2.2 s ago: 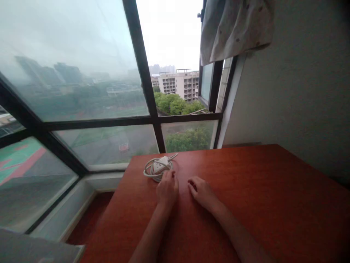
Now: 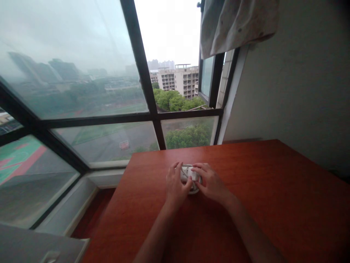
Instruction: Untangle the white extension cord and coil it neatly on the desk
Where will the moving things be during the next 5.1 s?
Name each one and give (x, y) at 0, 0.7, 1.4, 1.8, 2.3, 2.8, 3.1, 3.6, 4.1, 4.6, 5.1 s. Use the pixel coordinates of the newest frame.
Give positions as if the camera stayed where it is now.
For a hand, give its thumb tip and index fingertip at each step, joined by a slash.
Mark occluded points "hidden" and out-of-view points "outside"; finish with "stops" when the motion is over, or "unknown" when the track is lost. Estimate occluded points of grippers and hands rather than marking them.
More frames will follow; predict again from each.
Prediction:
white extension cord with power strip: (190, 177) (194, 175) (198, 173) (198, 173) (199, 174) (200, 175) (200, 174) (200, 175) (193, 177) stops
right hand: (197, 181)/(191, 170) (203, 177)/(201, 165) (227, 164)/(226, 150) (234, 174)/(229, 160) (235, 193)/(227, 179) (240, 187)/(231, 183) (236, 191)/(229, 181) (232, 170)/(225, 163) (200, 171)/(198, 163) (194, 183)/(195, 166) (196, 181)/(193, 170)

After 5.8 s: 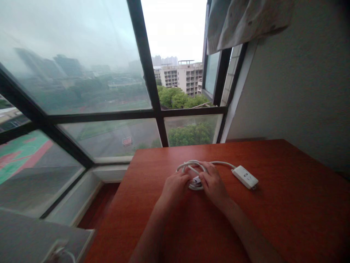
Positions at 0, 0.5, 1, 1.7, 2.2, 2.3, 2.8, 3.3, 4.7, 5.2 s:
white extension cord with power strip: (195, 173) (196, 172) (197, 172) (199, 170) (199, 170) (199, 170) (201, 170) (205, 171) (201, 174) (200, 173)
left hand: (191, 181)/(192, 183) (188, 182)/(189, 182) (189, 181)/(188, 181) (191, 178)/(192, 175) (191, 177)/(192, 174) (191, 177)/(192, 174) (189, 175)/(190, 172) (186, 181)/(185, 181) (181, 166)/(183, 166) (186, 168)/(186, 169)
right hand: (201, 176)/(195, 170) (203, 173)/(201, 173) (203, 175)/(200, 174) (203, 171)/(203, 169) (204, 171)/(210, 161) (204, 171)/(209, 162) (206, 171)/(206, 163) (214, 169)/(215, 159) (209, 175)/(207, 161) (212, 174)/(207, 164)

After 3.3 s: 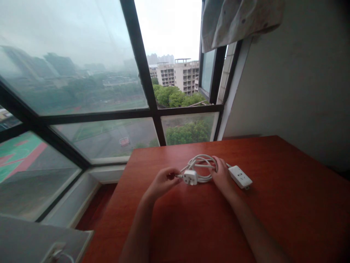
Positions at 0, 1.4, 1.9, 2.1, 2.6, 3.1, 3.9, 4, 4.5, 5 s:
white extension cord with power strip: (202, 169) (199, 172) (197, 171) (197, 171) (202, 174) (204, 171) (197, 175) (197, 178) (195, 179) (191, 177)
left hand: (184, 179)/(183, 179) (179, 165)/(180, 165) (183, 167)/(183, 167) (186, 169)/(185, 165) (187, 170)/(185, 168) (183, 167)/(182, 164) (186, 171)/(187, 165) (194, 179)/(195, 170) (184, 175)/(187, 161) (174, 169)/(177, 160)
right hand: (211, 166)/(212, 157) (207, 172)/(204, 159) (209, 172)/(204, 161) (207, 179)/(197, 167) (208, 172)/(202, 170) (221, 163)/(217, 162) (209, 170)/(205, 165) (208, 172)/(203, 168) (208, 177)/(202, 175) (211, 173)/(208, 173)

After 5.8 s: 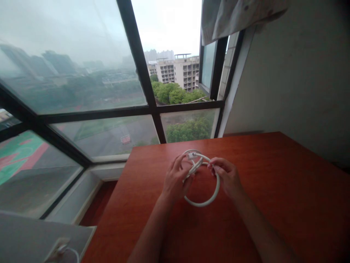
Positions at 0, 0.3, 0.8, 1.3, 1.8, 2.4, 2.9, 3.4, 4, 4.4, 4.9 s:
white extension cord with power strip: (196, 169) (194, 168) (195, 169) (192, 166) (192, 166) (191, 169) (193, 169) (195, 170) (195, 170) (192, 178) (191, 185)
left hand: (192, 175)/(195, 167) (190, 174)/(193, 166) (192, 180)/(201, 171) (177, 162)/(180, 163) (174, 160)/(176, 163) (176, 161)/(175, 163) (174, 162)/(170, 158) (177, 166)/(173, 158) (174, 162)/(173, 158) (173, 164)/(173, 162) (178, 171)/(178, 169)
right hand: (214, 167)/(211, 165) (217, 166)/(215, 165) (216, 167)/(215, 164) (234, 159)/(234, 151) (226, 167)/(222, 160) (231, 194)/(225, 188) (244, 192)/(235, 180) (253, 184)/(247, 171) (204, 157)/(201, 162) (192, 170)/(187, 164) (192, 169)/(185, 167)

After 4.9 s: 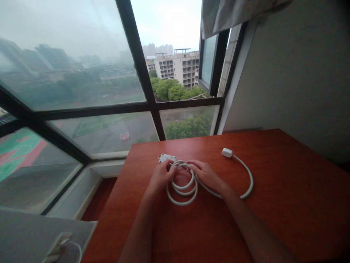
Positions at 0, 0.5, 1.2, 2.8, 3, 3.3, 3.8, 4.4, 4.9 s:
white extension cord with power strip: (190, 181) (191, 181) (189, 173) (181, 171) (182, 173) (182, 173) (184, 165) (184, 163) (185, 162)
left hand: (178, 168)/(177, 166) (176, 168)/(175, 164) (170, 165)/(169, 162) (194, 208)/(196, 194) unknown
right hand: (191, 166)/(184, 164) (194, 174)/(192, 173) (207, 160)/(207, 150) (189, 172)/(192, 171) (193, 174)/(192, 172) (197, 175)/(193, 173) (203, 169)/(199, 166) (202, 170)/(199, 169) (230, 160)/(228, 158)

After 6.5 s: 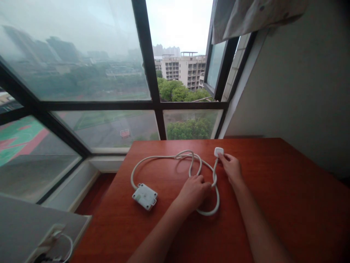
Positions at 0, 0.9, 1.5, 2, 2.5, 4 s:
left hand: (210, 191)/(209, 190) (214, 210)/(210, 198) (215, 203)/(211, 201) (215, 200)/(215, 193) (207, 196)/(214, 194) (174, 162)/(174, 169)
right hand: (219, 153)/(216, 155) (210, 169)/(210, 170) (208, 164)/(207, 164) (215, 153)/(217, 151) (233, 151)/(236, 152) (252, 158)/(258, 152)

